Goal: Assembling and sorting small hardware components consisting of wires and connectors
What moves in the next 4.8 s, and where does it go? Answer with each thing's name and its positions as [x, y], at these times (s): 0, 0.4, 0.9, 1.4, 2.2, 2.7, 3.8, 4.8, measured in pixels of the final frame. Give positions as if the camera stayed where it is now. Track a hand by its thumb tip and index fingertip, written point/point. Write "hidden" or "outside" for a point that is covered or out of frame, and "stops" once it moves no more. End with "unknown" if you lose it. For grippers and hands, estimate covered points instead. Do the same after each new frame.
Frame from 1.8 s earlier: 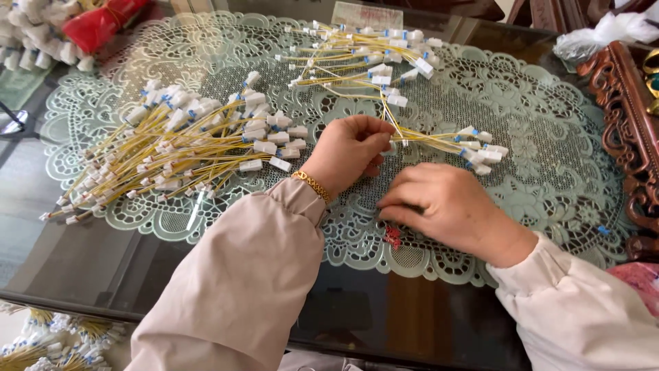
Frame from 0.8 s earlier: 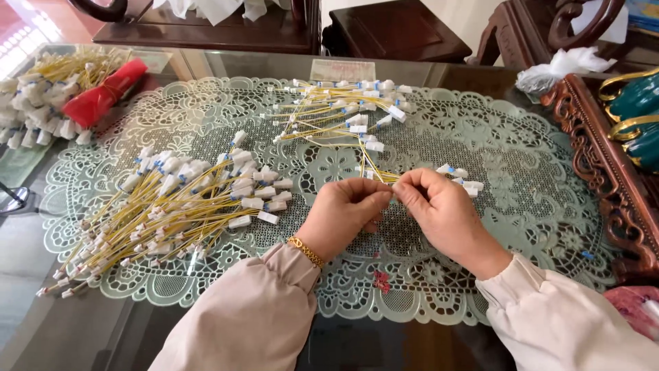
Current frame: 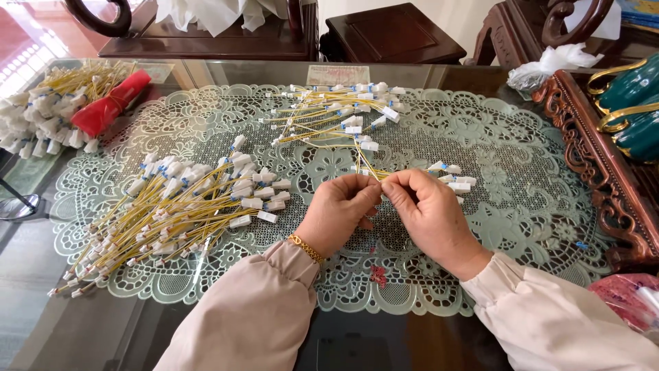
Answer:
yellow wire with white connectors: hidden hidden [421, 188] [425, 192] [425, 194] [426, 197] [377, 180] [355, 116]
left hand: [380, 189]/[381, 192] [380, 193]/[382, 196] [378, 193]/[384, 181] [380, 198]/[376, 177] [379, 196]/[368, 178] [379, 198]/[369, 177] [316, 152]/[309, 129] [300, 126]/[287, 112]
right hand: [391, 180]/[385, 183] [384, 188]/[380, 183] [391, 185]/[387, 186] [387, 194]/[384, 192] [387, 194]/[384, 192] [392, 198]/[386, 195] [415, 191]/[418, 169] [404, 182]/[402, 181]

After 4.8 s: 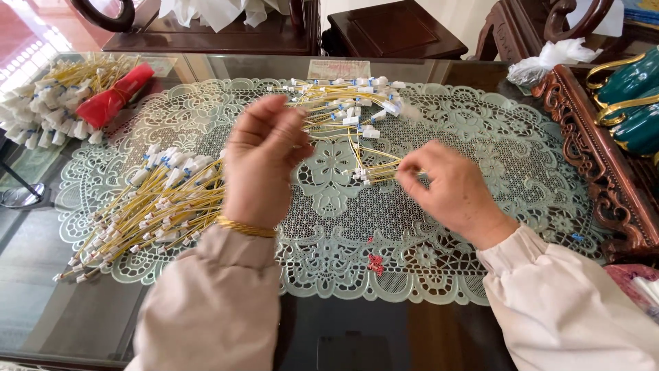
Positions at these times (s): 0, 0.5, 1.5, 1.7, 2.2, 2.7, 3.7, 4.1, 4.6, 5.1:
yellow wire with white connectors: hidden hidden [400, 173] [395, 169] [403, 176] [404, 175] [414, 176] stops
left hand: [298, 114]/[286, 101] [140, 194]/[128, 172] [370, 180]/[368, 173] [360, 173]/[363, 170] [359, 176]/[360, 178] [355, 178]/[358, 176] [372, 181]/[375, 179] [373, 179]/[375, 178] [372, 183]/[376, 182] [376, 189]/[379, 187]
right hand: [402, 172]/[399, 172] [384, 186]/[396, 182] [374, 186]/[379, 177] [375, 184]/[373, 181] [374, 187]/[375, 183] [365, 192]/[368, 188] [379, 166]/[377, 178] [379, 167]/[378, 174] [383, 170]/[372, 172] [382, 182]/[378, 178]

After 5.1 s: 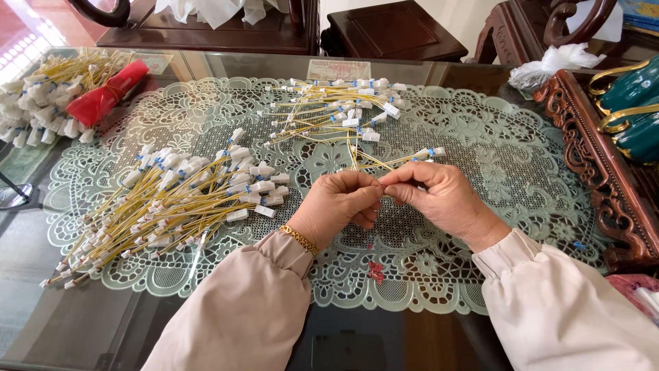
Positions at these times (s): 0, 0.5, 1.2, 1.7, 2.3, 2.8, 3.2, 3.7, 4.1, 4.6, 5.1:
yellow wire with white connectors: [419, 183] [420, 183] [419, 182] [420, 184] [420, 191] [411, 185] [388, 178] [352, 201] [198, 218] hidden hidden
pile of yellow wires with white connectors: [168, 208] [168, 208] [168, 208] [168, 208] [168, 208] [168, 208] [168, 208] [168, 208] [168, 208] [124, 229] [119, 227]
left hand: [380, 192]/[382, 191] [374, 182]/[376, 176] [373, 185]/[374, 190] [373, 185]/[374, 190] [374, 186]/[377, 191] [381, 191]/[381, 193] [349, 182]/[352, 180] [303, 188]/[308, 185] [124, 225]/[128, 229] [259, 233]/[253, 176] [234, 194]/[218, 155]
right hand: [386, 185]/[382, 181] [382, 181]/[379, 182] [381, 183]/[379, 184] [380, 184]/[379, 183] [384, 190]/[380, 185] [399, 184]/[394, 164] [427, 168]/[426, 168] [415, 186]/[411, 168] [388, 193]/[385, 180] [386, 197]/[404, 191] [402, 187]/[414, 194]

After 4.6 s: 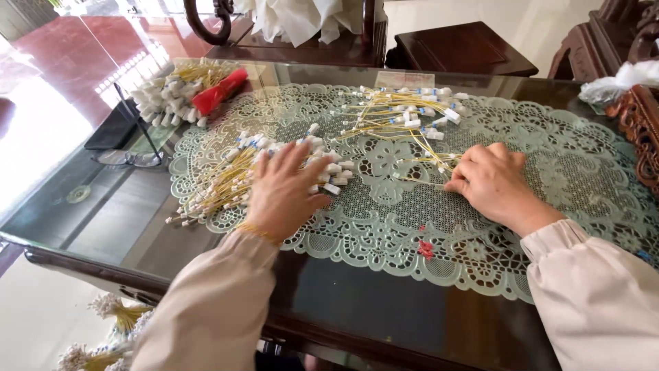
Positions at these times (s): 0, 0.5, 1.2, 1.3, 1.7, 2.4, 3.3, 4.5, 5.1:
yellow wire with white connectors: [428, 183] [428, 183] [446, 181] [444, 175] [436, 181] [470, 179] [477, 174] stops
yellow wire with white connectors: hidden [513, 210] [534, 178] stops
pile of yellow wires with white connectors: [242, 177] [235, 178] [269, 159] stops
left hand: [331, 202]/[331, 154] [314, 169]/[305, 136] [399, 167]/[401, 168] [399, 164]/[399, 169] [403, 169]/[401, 177] [434, 173]/[430, 176] [450, 176]/[448, 183] [437, 178]/[443, 177] [433, 170]/[437, 181]
right hand: [443, 190]/[461, 187] [460, 176]/[472, 184] [485, 164]/[482, 166] [485, 168]/[483, 165] [423, 218]/[427, 219] [459, 167]/[452, 184] [455, 169]/[445, 174] [453, 172]/[450, 171] [450, 174]/[450, 176]

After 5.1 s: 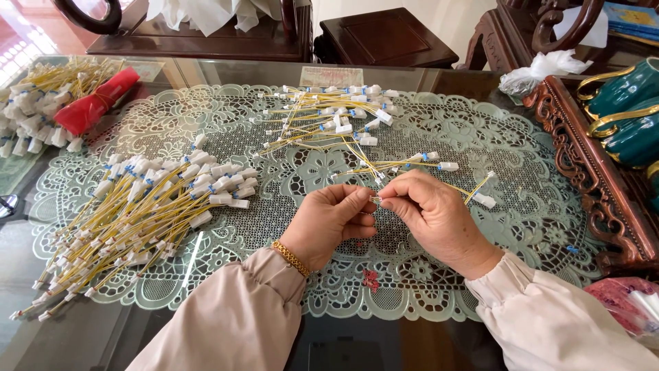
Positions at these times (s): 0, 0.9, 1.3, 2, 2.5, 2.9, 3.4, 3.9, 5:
yellow wire with white connectors: [414, 200] [415, 203] [413, 201] [418, 202] [363, 153] [177, 203] hidden hidden hidden
yellow wire with white connectors: [474, 193] [474, 193] [474, 193] [474, 193] [474, 193] [492, 206] [406, 205] [389, 203] [407, 193]
left hand: [366, 188]/[372, 198] [370, 193]/[375, 207] [370, 192]/[374, 205] [373, 192]/[379, 204] [306, 147]/[307, 154] [118, 197]/[126, 206] [354, 187]/[356, 162] [357, 201]/[360, 196] [371, 202]/[374, 201]
right hand: [385, 196]/[384, 198] [381, 200]/[379, 198] [382, 199]/[381, 197] [387, 202]/[382, 202] [474, 158]/[484, 163] [465, 183]/[494, 202] [406, 205]/[406, 207] [387, 197]/[386, 189] [382, 188]/[378, 199]

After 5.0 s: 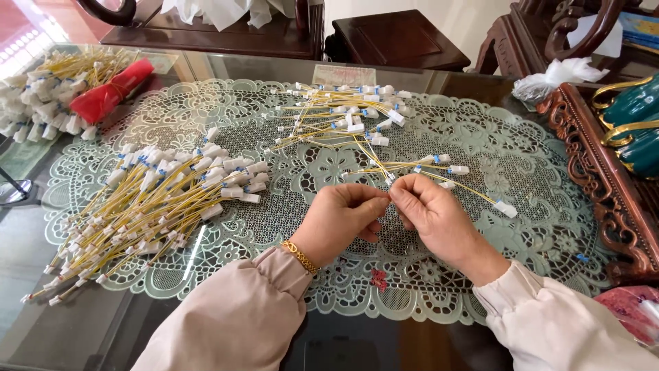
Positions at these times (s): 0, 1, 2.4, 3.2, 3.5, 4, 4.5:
right hand: [396, 190]/[391, 200] [396, 194]/[385, 189] [392, 201]/[388, 194] [402, 196]/[395, 194] [398, 198]/[395, 197] [396, 200]/[395, 198] [394, 204]/[393, 202]

